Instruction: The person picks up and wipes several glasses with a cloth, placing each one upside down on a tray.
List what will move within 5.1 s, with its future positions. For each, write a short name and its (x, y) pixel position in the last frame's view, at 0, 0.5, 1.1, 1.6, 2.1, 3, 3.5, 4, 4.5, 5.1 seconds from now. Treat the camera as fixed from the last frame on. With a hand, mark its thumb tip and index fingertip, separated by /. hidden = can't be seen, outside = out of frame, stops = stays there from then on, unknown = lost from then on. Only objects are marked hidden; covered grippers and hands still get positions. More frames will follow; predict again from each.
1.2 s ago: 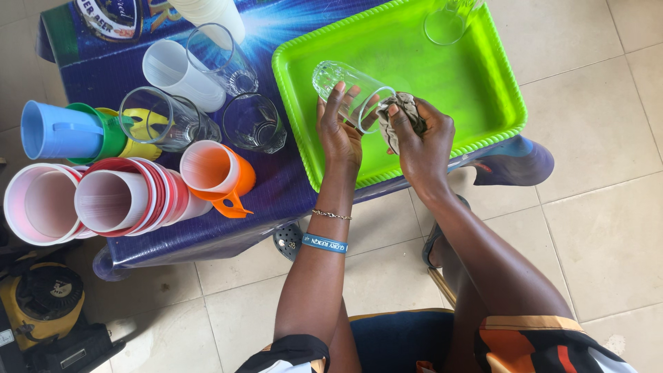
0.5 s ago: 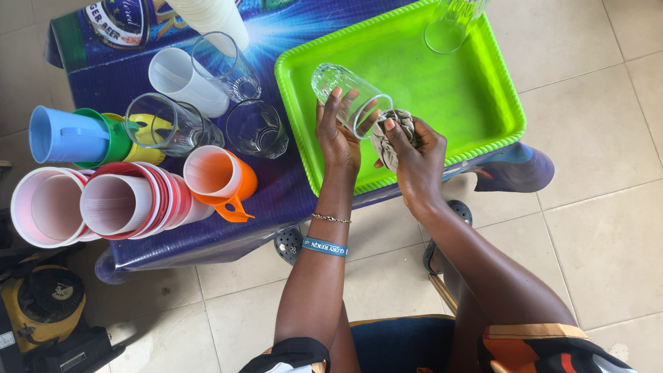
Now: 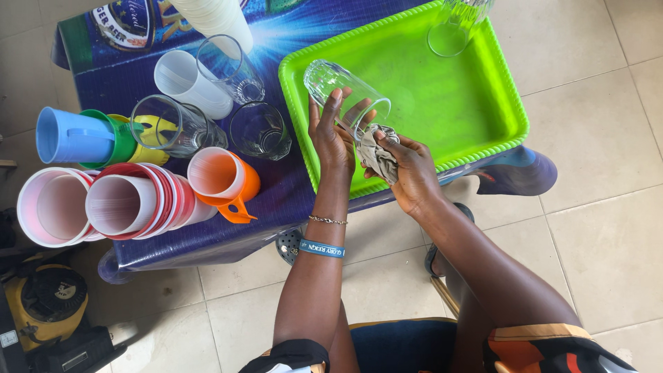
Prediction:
clear ribbed drinking glass: (346, 97) (349, 101) (353, 102) (365, 118) (364, 120) (342, 110) (359, 115) (364, 121) (347, 113) (345, 112)
crumpled grey-beige cloth: (378, 153) (390, 159) (389, 140) (396, 129) (386, 120) (357, 137) (368, 121) (380, 112) (369, 131) (375, 134)
left hand: (334, 95)/(324, 81) (343, 98)/(321, 82) (358, 109)/(322, 73) (370, 116)/(345, 70) (362, 114)/(347, 72) (337, 102)/(319, 74) (351, 108)/(339, 70) (357, 119)/(349, 72) (343, 104)/(334, 75) (345, 104)/(337, 78)
right hand: (381, 133)/(369, 139) (386, 151)/(381, 149) (377, 144)/(378, 121) (386, 128)/(390, 111) (386, 132)/(385, 110) (363, 159)/(349, 147) (376, 141)/(360, 126) (385, 131)/(368, 113) (373, 147)/(360, 129) (374, 150)/(363, 135)

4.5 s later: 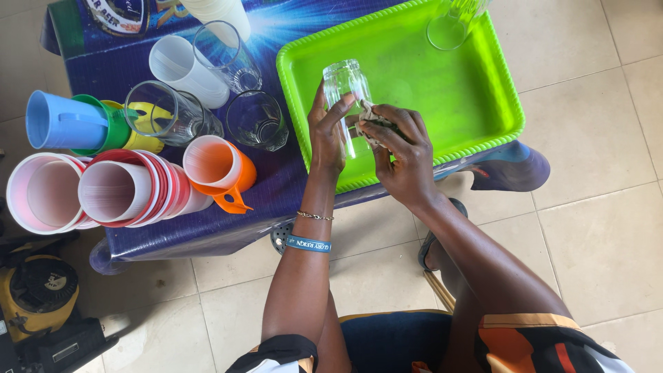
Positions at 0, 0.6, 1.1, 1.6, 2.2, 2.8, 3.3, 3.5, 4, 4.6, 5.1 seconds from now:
clear ribbed drinking glass: (350, 107) (348, 106) (360, 113) (368, 118) (344, 107) (371, 126) (366, 120) (368, 121) (379, 132) (366, 120) (352, 113)
crumpled grey-beige cloth: (373, 125) (378, 129) (391, 129) (391, 116) (370, 133) (393, 120) (390, 122) (393, 119) (411, 110) (396, 131) (381, 152)
left hand: (347, 98)/(338, 68) (349, 97)/(341, 71) (362, 104)/(359, 78) (368, 109)/(372, 88) (342, 96)/(345, 81) (374, 111)/(380, 97) (367, 106)/(370, 88) (367, 109)/(373, 92) (374, 115)/(387, 108) (349, 101)/(370, 95) (336, 98)/(354, 99)
right hand: (376, 142)/(363, 123) (377, 145)/(366, 130) (382, 136)/(376, 120) (386, 129)/(380, 112) (371, 146)/(361, 131) (389, 131)/(383, 115) (387, 132)/(380, 116) (388, 130)/(383, 116) (403, 114)/(401, 103) (389, 136)/(386, 121) (382, 162)/(371, 147)

